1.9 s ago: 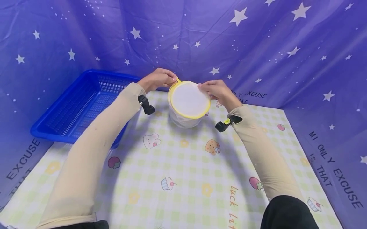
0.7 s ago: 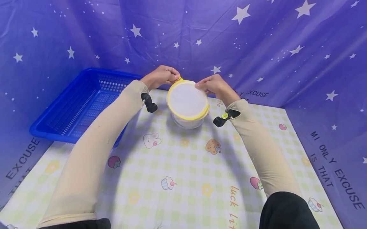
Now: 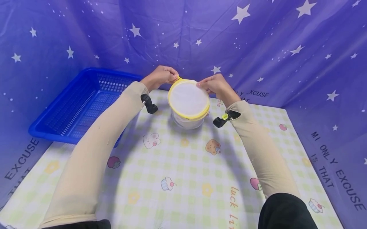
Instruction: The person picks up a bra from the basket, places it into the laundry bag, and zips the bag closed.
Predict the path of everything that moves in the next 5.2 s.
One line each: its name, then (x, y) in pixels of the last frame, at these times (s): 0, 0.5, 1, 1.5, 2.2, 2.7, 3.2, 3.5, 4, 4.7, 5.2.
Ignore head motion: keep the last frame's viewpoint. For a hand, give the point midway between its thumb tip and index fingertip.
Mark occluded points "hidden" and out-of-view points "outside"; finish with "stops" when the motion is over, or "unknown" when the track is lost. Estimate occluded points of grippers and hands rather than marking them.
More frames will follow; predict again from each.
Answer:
left hand: (182, 77) (179, 77) (177, 76) (181, 78) (187, 78) (193, 80) (191, 79) (186, 79) (182, 80) (181, 75) (186, 77)
right hand: (201, 85) (205, 85) (207, 88) (209, 90) (209, 85) (207, 88) (207, 85) (210, 85) (212, 85) (210, 89) (207, 89)

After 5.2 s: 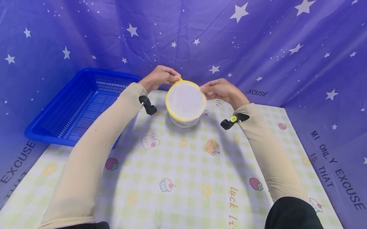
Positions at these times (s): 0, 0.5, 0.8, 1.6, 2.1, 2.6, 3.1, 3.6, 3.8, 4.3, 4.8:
left hand: (184, 77) (188, 77) (187, 77) (180, 77) (181, 77) (189, 79) (192, 80) (190, 79) (190, 80) (190, 80) (187, 80)

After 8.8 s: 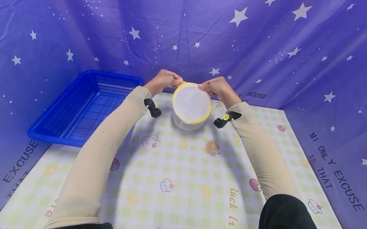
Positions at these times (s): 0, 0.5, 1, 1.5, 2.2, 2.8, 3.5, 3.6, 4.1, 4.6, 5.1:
left hand: (187, 81) (186, 80) (186, 80) (182, 81) (180, 79) (186, 76) (192, 79) (192, 79) (185, 76) (182, 77) (178, 86)
right hand: (204, 85) (203, 86) (204, 87) (206, 88) (208, 89) (207, 92) (202, 86) (202, 86) (205, 84) (205, 86) (211, 83)

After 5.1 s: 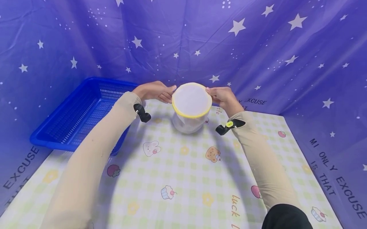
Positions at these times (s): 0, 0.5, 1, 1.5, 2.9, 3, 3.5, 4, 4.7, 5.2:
white mesh laundry bag with yellow zipper: (191, 107) (188, 105) (189, 107) (189, 109) (187, 115) (187, 116) (187, 116) (186, 118) (189, 118) (189, 118)
left hand: (179, 92) (182, 88) (181, 88) (180, 92) (180, 101) (180, 102) (180, 103) (178, 106) stops
right hand: (211, 89) (210, 92) (210, 93) (209, 98) (207, 110) (207, 110) (207, 112) (206, 111) (209, 113) (209, 112)

